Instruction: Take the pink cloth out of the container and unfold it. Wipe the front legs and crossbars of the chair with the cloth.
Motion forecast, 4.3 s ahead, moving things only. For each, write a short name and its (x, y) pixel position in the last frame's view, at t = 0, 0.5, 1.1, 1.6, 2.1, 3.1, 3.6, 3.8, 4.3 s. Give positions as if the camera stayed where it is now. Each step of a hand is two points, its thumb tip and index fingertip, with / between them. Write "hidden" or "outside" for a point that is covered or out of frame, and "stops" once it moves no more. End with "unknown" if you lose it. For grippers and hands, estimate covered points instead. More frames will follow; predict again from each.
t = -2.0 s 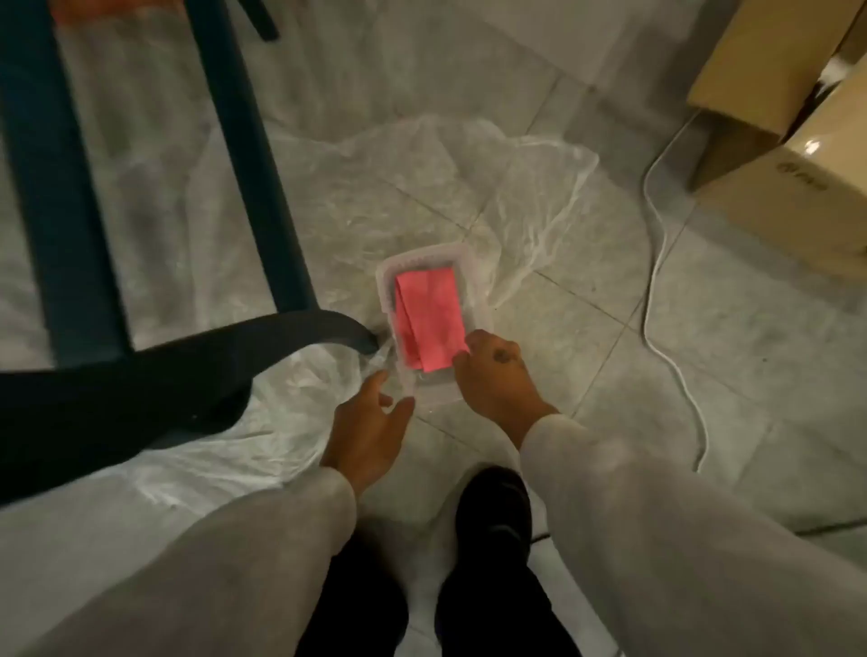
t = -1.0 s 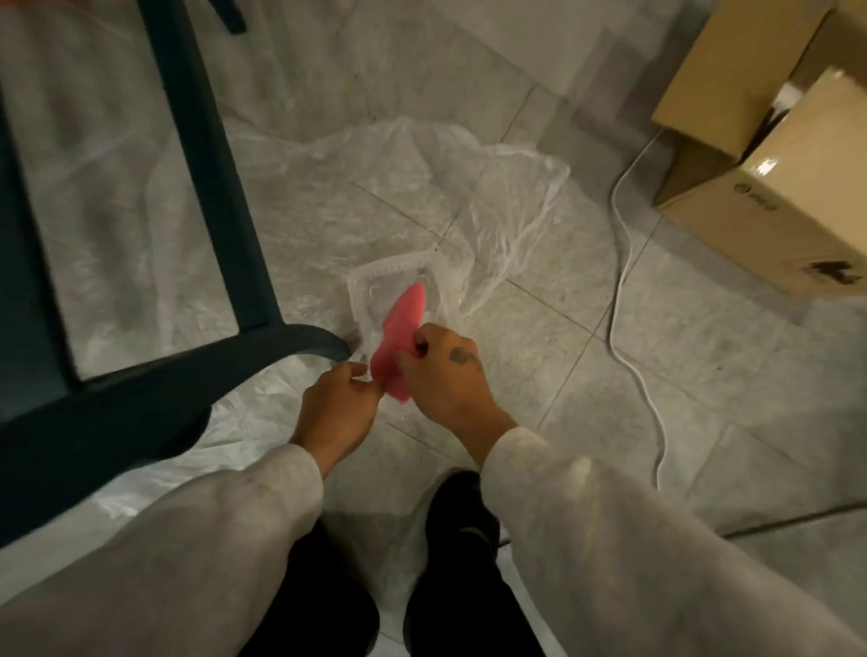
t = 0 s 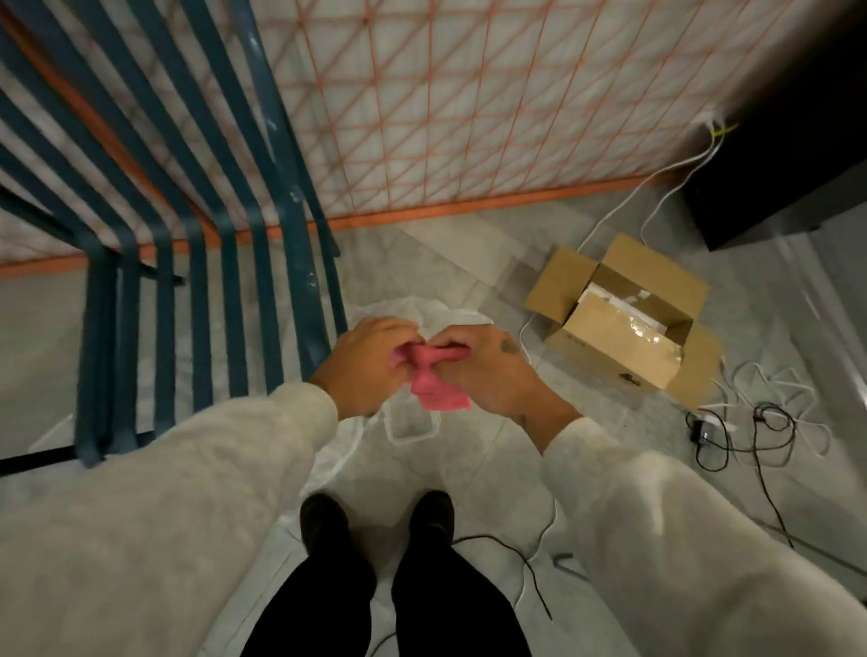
pink cloth: (433, 374) (331, 442) (54, 566) (71, 614) (290, 550) (384, 418) (384, 416) (377, 415) (370, 410)
left hand: (419, 364)/(424, 352) (318, 440)/(327, 423) (90, 504)/(102, 495) (87, 529)/(118, 519) (204, 510)/(223, 495) (352, 431)/(349, 421) (362, 420)/(357, 404) (360, 410)/(363, 395) (360, 410)/(362, 396)
right hand: (434, 367)/(423, 357) (349, 396)/(342, 390) (83, 550)/(31, 496) (129, 554)/(113, 523) (316, 507)/(319, 481) (378, 394)/(375, 384) (389, 397)/(383, 394) (375, 403)/(371, 394) (369, 398)/(366, 385)

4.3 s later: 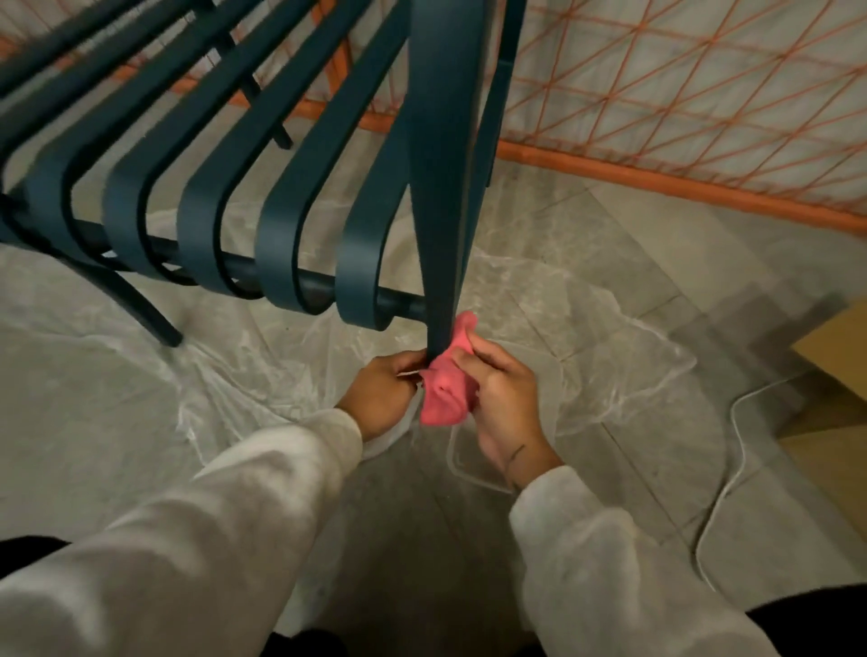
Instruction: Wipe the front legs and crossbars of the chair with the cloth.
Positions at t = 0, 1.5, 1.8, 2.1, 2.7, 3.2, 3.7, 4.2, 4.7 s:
pink cloth: (448, 379) (423, 331) (418, 330) (431, 324) (485, 113) outside outside outside (492, 243)
left hand: (430, 373)/(444, 352) (401, 373)/(409, 350) (396, 366)/(404, 359) (399, 349)/(410, 364) (376, 70)/(447, 43) (382, 51)/(453, 48) (383, 62)/(448, 52) (399, 51)/(454, 38) (404, 152)/(445, 90)
right hand: (457, 356)/(460, 334) (445, 306)/(472, 279) (440, 295)/(467, 271) (440, 280)/(473, 245) (471, 184)/(439, 127) (477, 6)/outside outside outside (475, 248)/(504, 179)

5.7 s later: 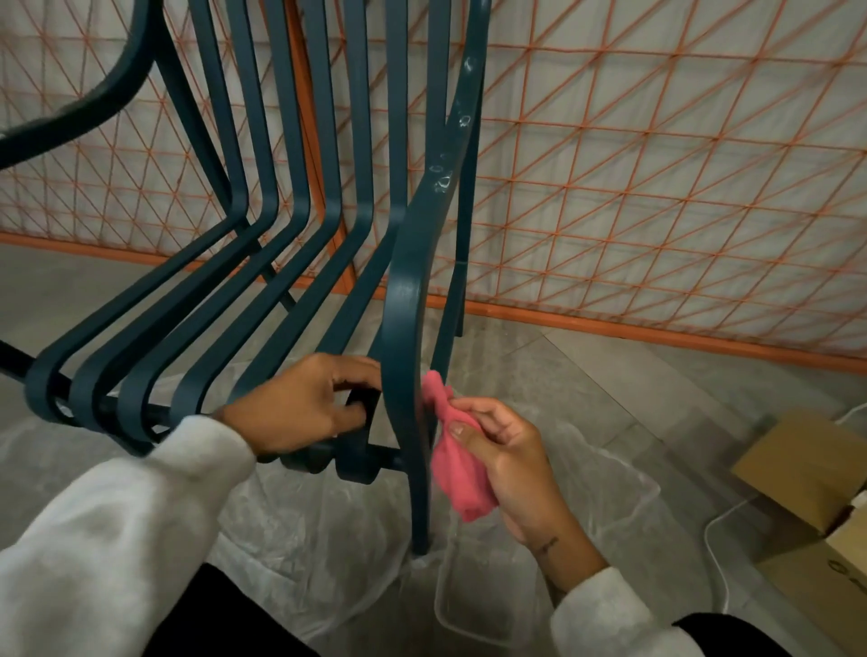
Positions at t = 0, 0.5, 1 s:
pink cloth: (457, 454) (481, 384) (444, 352)
right hand: (453, 426)/(449, 405) (469, 352)/(467, 336) (447, 357)/(427, 348)

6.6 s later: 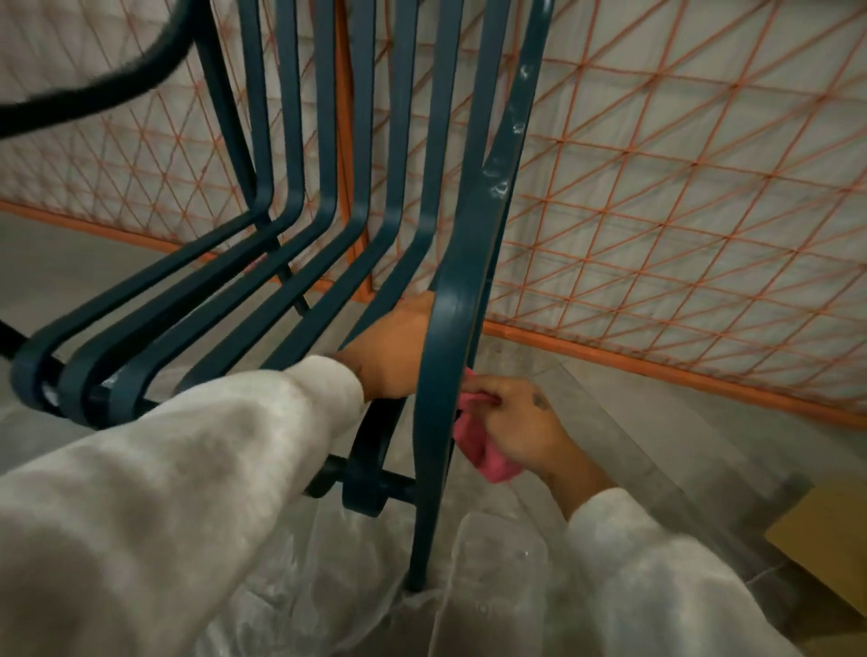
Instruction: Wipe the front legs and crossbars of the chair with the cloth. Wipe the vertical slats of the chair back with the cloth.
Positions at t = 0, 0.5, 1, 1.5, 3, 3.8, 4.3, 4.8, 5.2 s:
pink cloth: (478, 431) (574, 285) (491, 254) (486, 234) (491, 214) (514, 239) (524, 238) (566, 209) (520, 220)
left hand: (446, 344)/(438, 345) (459, 203)/(492, 215) (480, 216)/(515, 212) (476, 232)/(505, 210) (495, 213)/(510, 199) (497, 214)/(510, 199) (494, 218)/(500, 202) (495, 214)/(491, 196) (493, 214)/(486, 193)
right hand: (475, 398)/(449, 379) (589, 241)/(576, 199) (518, 267)/(470, 204) (515, 258)/(461, 181) (510, 209)/(453, 179) (514, 212)/(454, 181) (534, 214)/(473, 186) (564, 161)/(522, 134) (523, 192)/(463, 173)

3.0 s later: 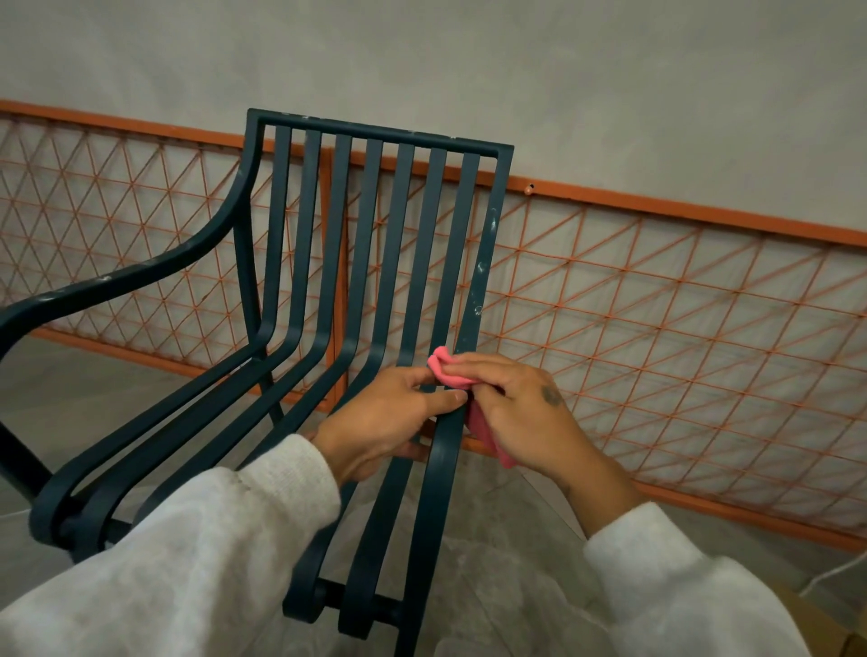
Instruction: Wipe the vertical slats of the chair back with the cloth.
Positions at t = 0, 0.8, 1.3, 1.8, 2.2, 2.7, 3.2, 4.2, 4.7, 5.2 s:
pink cloth: (463, 386) (479, 406) (485, 404) (511, 385) (482, 388) (488, 397) (494, 404) (474, 387) (479, 374) (516, 343)
left hand: (466, 392)/(475, 379) (468, 393)/(475, 379) (466, 394)/(469, 378) (466, 392)/(463, 375) (465, 392)/(460, 374) (467, 390)/(464, 372) (466, 392)/(466, 373) (456, 390)/(453, 382) (463, 354)/(469, 348) (477, 327)/(475, 313)
right hand: (475, 383)/(438, 363) (478, 387)/(440, 369) (491, 387)/(452, 371) (507, 354)/(481, 341) (483, 368)/(444, 357) (489, 382)/(451, 373) (494, 384)/(455, 372) (477, 375)/(439, 354) (482, 361)/(447, 336) (511, 320)/(497, 297)

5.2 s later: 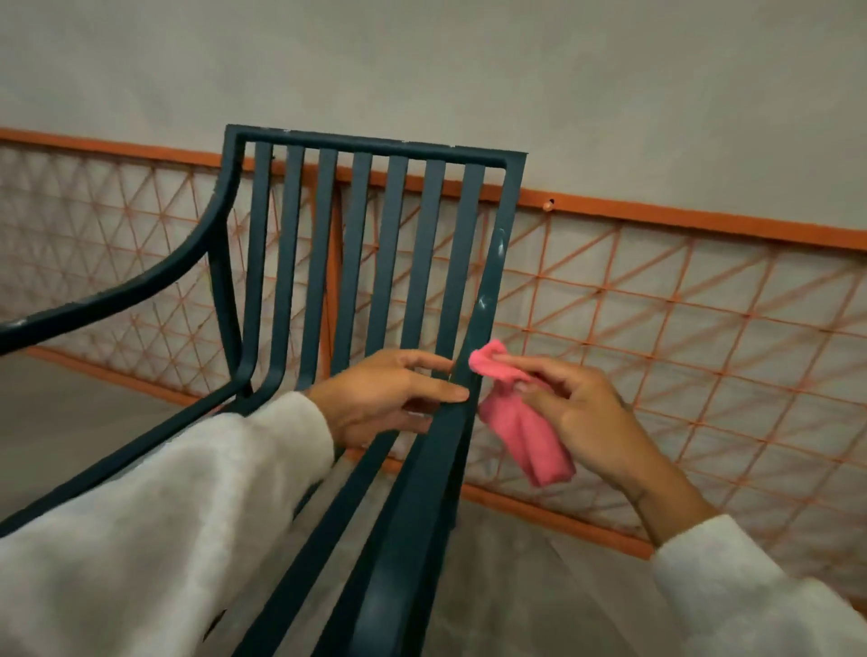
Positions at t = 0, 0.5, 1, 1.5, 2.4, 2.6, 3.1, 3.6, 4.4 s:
pink cloth: (520, 417) (485, 355) (485, 381) (480, 417) (522, 317) (498, 302) (492, 315) (498, 332) (502, 264)
left hand: (466, 394)/(467, 370) (465, 372)/(467, 358) (466, 380)/(472, 365) (466, 383)/(476, 362) (479, 341)/(481, 329) (480, 343)/(484, 336) (479, 344)/(484, 339) (479, 345)/(480, 338) (493, 328)/(489, 303)
right hand: (514, 382)/(494, 352) (496, 358)/(456, 334) (492, 373)/(453, 351) (480, 401)/(462, 367) (524, 297)/(504, 268) (509, 301)/(476, 282) (503, 314)/(470, 299) (507, 324)/(470, 315) (517, 269)/(482, 248)

